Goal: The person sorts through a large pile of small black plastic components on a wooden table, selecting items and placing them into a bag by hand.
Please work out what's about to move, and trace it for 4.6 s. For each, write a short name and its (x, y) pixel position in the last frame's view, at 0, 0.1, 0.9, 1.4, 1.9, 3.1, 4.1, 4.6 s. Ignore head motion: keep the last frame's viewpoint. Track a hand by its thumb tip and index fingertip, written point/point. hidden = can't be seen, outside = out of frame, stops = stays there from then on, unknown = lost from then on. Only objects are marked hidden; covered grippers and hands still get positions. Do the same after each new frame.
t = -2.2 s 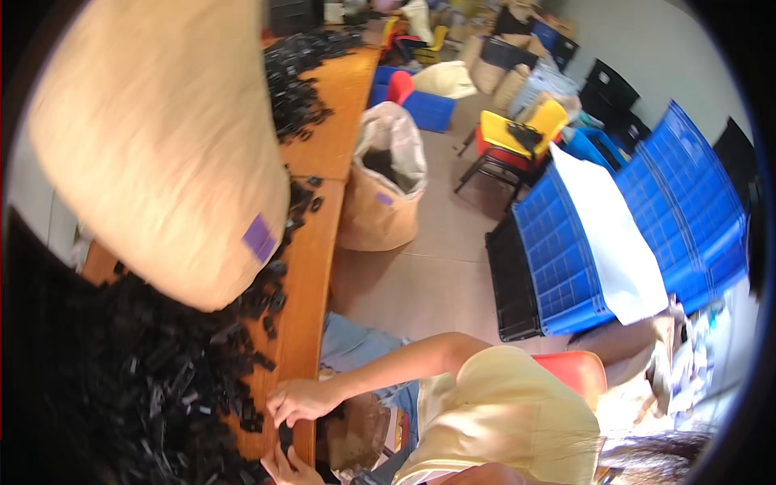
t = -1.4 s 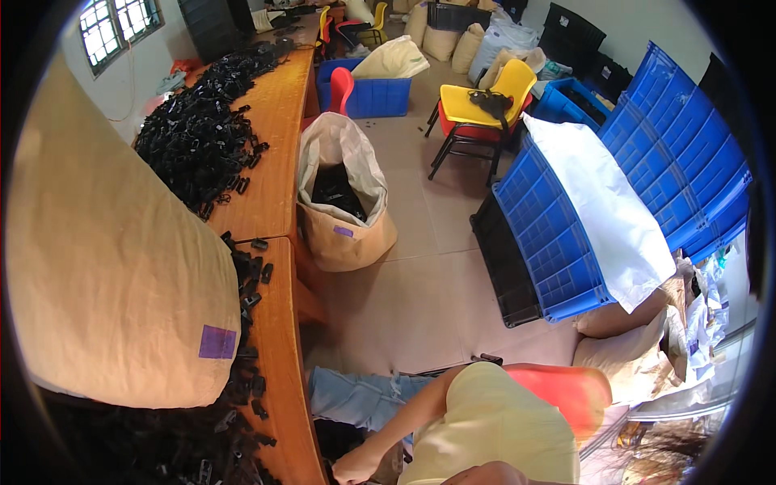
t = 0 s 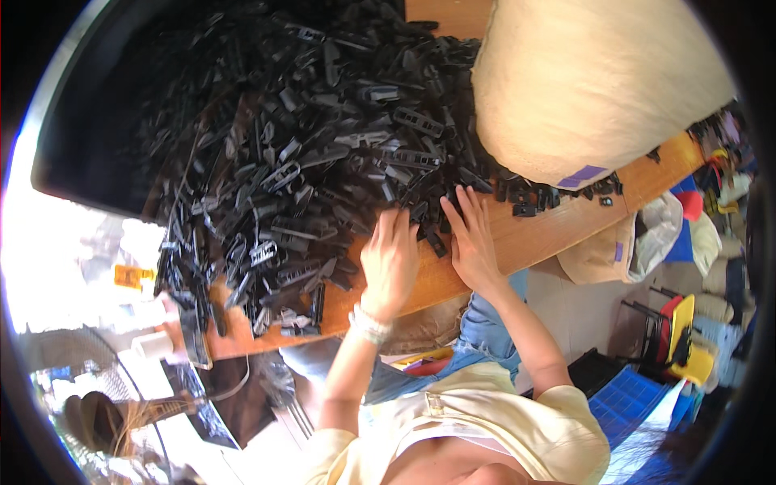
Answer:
long black plastic clip: hidden hidden (403, 284) (411, 281) (410, 284) (411, 321) hidden hidden
small black plastic insert: hidden hidden (447, 248) (442, 259) (433, 277) hidden hidden hidden
small black plastic insert: hidden hidden hidden hidden hidden hidden (414, 237) (436, 252)
left hand: (410, 231)/(405, 218) (410, 223)/(404, 213) (396, 279)/(393, 265) (400, 291)/(397, 274) (400, 295)/(398, 280) (360, 290)/(349, 274) (403, 312)/(399, 296) (402, 305)/(398, 289)
right hand: (457, 234)/(446, 198) (458, 238)/(449, 209) (441, 257)/(441, 238) (447, 266)/(447, 250) (436, 288)/(430, 273) (432, 311)/(420, 301) (417, 247)/(411, 229) (439, 258)/(436, 242)

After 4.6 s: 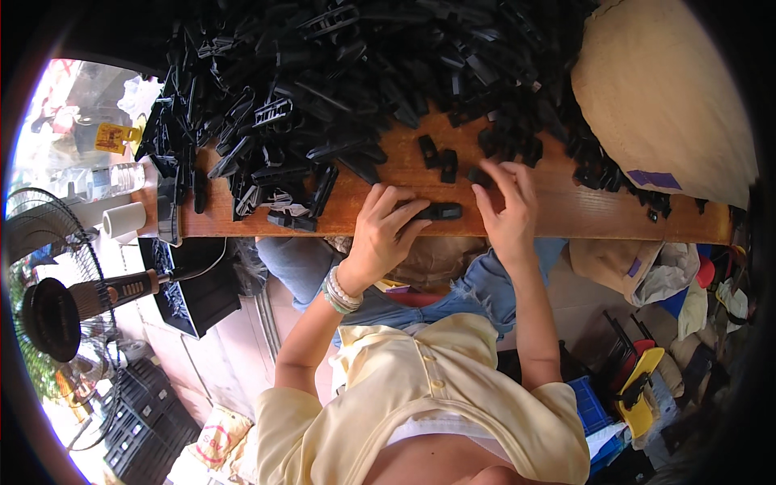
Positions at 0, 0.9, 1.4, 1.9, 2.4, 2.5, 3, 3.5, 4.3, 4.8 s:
long black plastic clip: (436, 211) (437, 249) hidden hidden hidden hidden hidden hidden hidden hidden
long black plastic clip: (360, 167) (363, 171) (395, 189) (421, 201) (421, 223) (421, 223) (421, 223) (421, 223) hidden hidden
small black plastic insert: (447, 166) (447, 166) (459, 184) (453, 200) hidden hidden hidden hidden hidden hidden
long black plastic clip: hidden hidden (372, 151) (372, 151) (372, 151) (367, 150) (388, 183) (412, 199) (422, 200) (423, 268)
small black plastic insert: (429, 150) (429, 150) (429, 150) (429, 150) (429, 150) (426, 151) (457, 176) (443, 193) (449, 201) hidden
left hand: (420, 223)/(423, 203) (377, 203)/(381, 179) (403, 219)/(403, 195) (400, 213)/(402, 195) (382, 188)/(371, 158) (359, 157)/(353, 137) (390, 213)/(392, 190) (399, 210)/(399, 192) (404, 211)/(407, 193) (374, 166)/(376, 146)
right hand: (480, 185)/(485, 166) (453, 213)/(458, 186) (451, 188)/(460, 166) (451, 211)/(450, 190) (438, 208)/(434, 190) (428, 178)/(431, 154) (453, 188)/(458, 165) (443, 202)/(443, 180) (453, 210)/(448, 189) (464, 207)/(459, 188)

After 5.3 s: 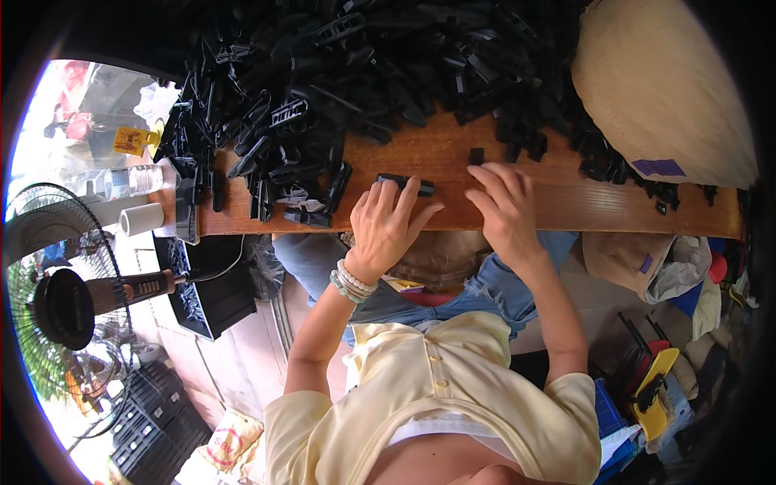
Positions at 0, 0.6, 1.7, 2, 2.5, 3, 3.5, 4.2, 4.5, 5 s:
long black plastic clip: (406, 184) (435, 190) hidden hidden hidden hidden hidden hidden hidden hidden
small black plastic insert: (477, 156) (466, 187) hidden hidden hidden hidden hidden hidden hidden hidden
long black plastic clip: hidden hidden (396, 181) (402, 184) (420, 181) (449, 273) hidden hidden hidden hidden
small black plastic insert: hidden hidden (484, 153) (464, 164) (446, 180) hidden hidden hidden hidden hidden
long black plastic clip: hidden hidden hidden hidden hidden (379, 115) (415, 179) (425, 188) (424, 191) hidden
small black plastic insert: hidden hidden hidden hidden hidden hidden (473, 161) (457, 187) (442, 191) hidden
left hand: (427, 205)/(416, 188) (421, 202)/(421, 182) (417, 195)/(415, 186) (398, 191)/(389, 178) (407, 193)/(406, 173) (384, 147)/(381, 132) (413, 199)/(408, 192) (406, 196)/(404, 180) (414, 201)/(412, 184) (419, 151)/(425, 133)
right hand: (476, 199)/(469, 183) (464, 197)/(463, 176) (480, 162)/(486, 152) (466, 171)/(460, 155) (441, 189)/(434, 169) (473, 171)/(467, 150) (472, 165)/(475, 144) (452, 198)/(450, 179) (443, 200)/(437, 179) (451, 140)/(452, 115)

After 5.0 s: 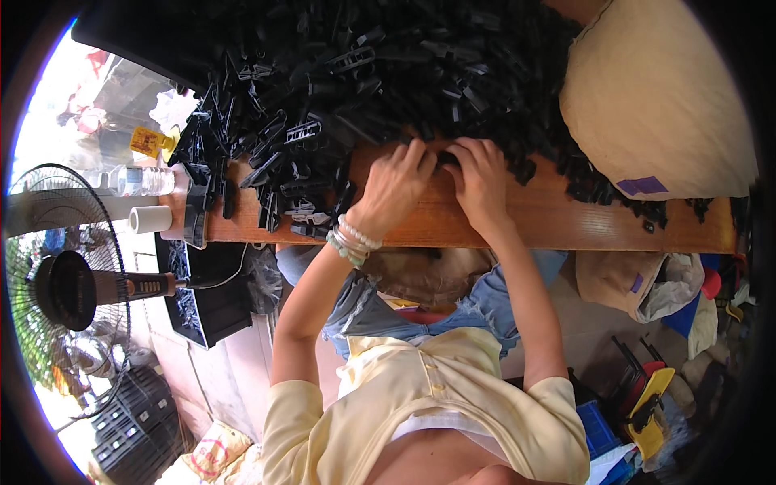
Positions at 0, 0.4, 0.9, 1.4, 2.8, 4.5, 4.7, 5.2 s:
long black plastic clip: (415, 143) (422, 208) (422, 210) (424, 213) hidden hidden hidden hidden
small black plastic insert: (447, 158) (479, 196) (450, 213) (440, 212) hidden hidden hidden hidden
long black plastic clip: hidden hidden hidden hidden (434, 229) (438, 286) hidden hidden
long black plastic clip: hidden hidden hidden hidden hidden (488, 180) (471, 201) (459, 218)
small black plastic insert: hidden hidden hidden hidden hidden (522, 173) (531, 190) (504, 207)
left hand: (419, 174)/(425, 157) (425, 214)/(410, 187) (410, 217)/(408, 200) (417, 225)/(417, 207) (422, 234)/(426, 214) (473, 206)/(478, 185) (462, 212)/(474, 197) (454, 227)/(456, 216)
right hand: (449, 165)/(451, 142) (481, 187)/(469, 182) (451, 221)/(448, 202) (442, 217)/(438, 200) (465, 180)/(464, 172) (516, 185)/(522, 168) (523, 185)/(531, 171) (510, 212)/(511, 194)

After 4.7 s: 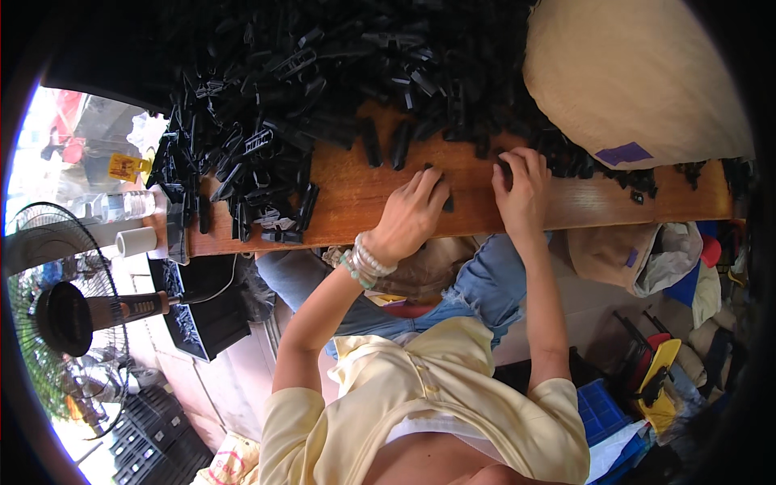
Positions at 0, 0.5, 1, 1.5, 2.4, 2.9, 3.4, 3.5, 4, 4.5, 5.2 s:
long black plastic clip: (440, 189) (429, 208) (422, 195) (426, 190) hidden hidden hidden hidden hidden hidden hidden
small black plastic insert: (504, 171) (476, 191) (466, 179) (456, 193) hidden hidden hidden hidden hidden hidden hidden
long black plastic clip: (400, 144) (400, 144) (400, 144) (400, 144) (418, 177) (429, 195) (415, 257) (415, 257) hidden hidden hidden
small black plastic insert: hidden hidden hidden hidden (475, 161) (459, 196) hidden hidden hidden hidden hidden
long black plastic clip: hidden hidden hidden hidden (441, 138) (441, 138) (441, 138) (430, 137) (408, 207) (410, 219) (413, 219)
small black plastic insert: hidden hidden hidden hidden hidden hidden hidden hidden (430, 154) (425, 165) (437, 217)
left hand: (433, 201)/(443, 184) (425, 218)/(426, 206) (417, 183)/(414, 170) (408, 196)/(408, 179) (404, 200)/(409, 186) (413, 205)/(413, 189) (446, 178)/(428, 154) (451, 152)/(428, 138) (401, 217)/(393, 209) (403, 231)/(397, 217) (396, 230)/(397, 212)
right hand: (496, 166)/(502, 151) (483, 196)/(482, 177) (468, 188)/(474, 171) (451, 205)/(452, 185) (474, 170)/(480, 152) (462, 206)/(458, 187) (457, 170)/(466, 149) (458, 145)/(471, 123) (442, 163)/(445, 141) (431, 174)/(415, 155) (437, 226)/(428, 203)

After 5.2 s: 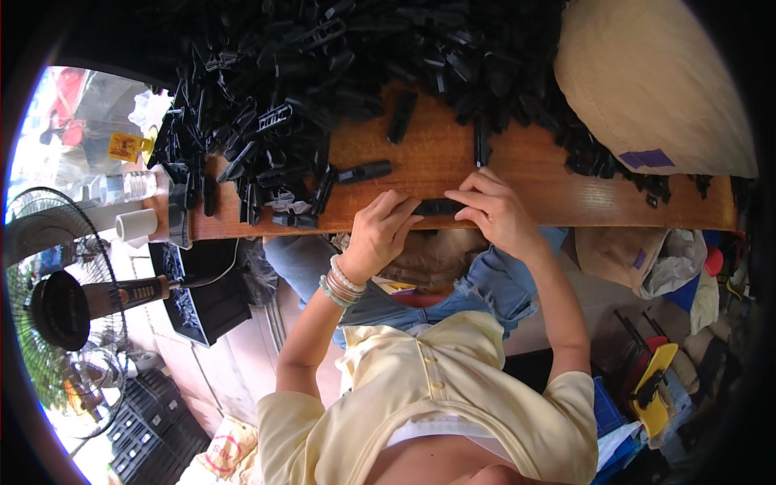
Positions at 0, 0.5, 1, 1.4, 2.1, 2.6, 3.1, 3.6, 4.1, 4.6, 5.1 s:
long black plastic clip: (433, 207) (430, 245) hidden hidden hidden hidden hidden hidden hidden hidden hidden
long black plastic clip: (364, 172) (364, 172) (401, 185) (438, 192) (451, 201) hidden hidden hidden hidden hidden hidden
small black plastic insert: hidden hidden (497, 143) (492, 161) (460, 201) hidden hidden hidden hidden hidden hidden
long black plastic clip: (481, 141) (481, 141) (481, 141) (481, 141) (481, 141) (468, 145) (476, 172) (472, 174) hidden hidden hidden
small black plastic insert: hidden hidden hidden (497, 140) (497, 140) (494, 138) (502, 175) (483, 174) hidden hidden hidden
long black plastic clip: (401, 116) (401, 116) (401, 116) (401, 116) (401, 116) (401, 116) (401, 116) (401, 116) (413, 120) (435, 184) (441, 185)
small black plastic insert: hidden hidden hidden (527, 144) (527, 144) (527, 144) (527, 144) (527, 144) (524, 146) (481, 169) (464, 185)
left hand: (413, 218)/(416, 200) (390, 197)/(370, 163) (389, 191)/(391, 166) (418, 200)/(422, 179) (437, 213)/(439, 192) (461, 155)/(458, 145) (458, 177)/(457, 159) (457, 182)/(457, 166) (409, 133)/(401, 115) (431, 203)/(428, 188) (421, 194)/(424, 175)
right hand: (457, 216)/(449, 192) (482, 186)/(470, 166) (506, 156)/(503, 138) (494, 177)/(502, 165) (457, 213)/(456, 192) (499, 144)/(502, 119) (495, 184)/(494, 161) (480, 181)/(480, 163) (525, 152)/(524, 130) (486, 170)/(472, 157) (460, 195)/(459, 175)

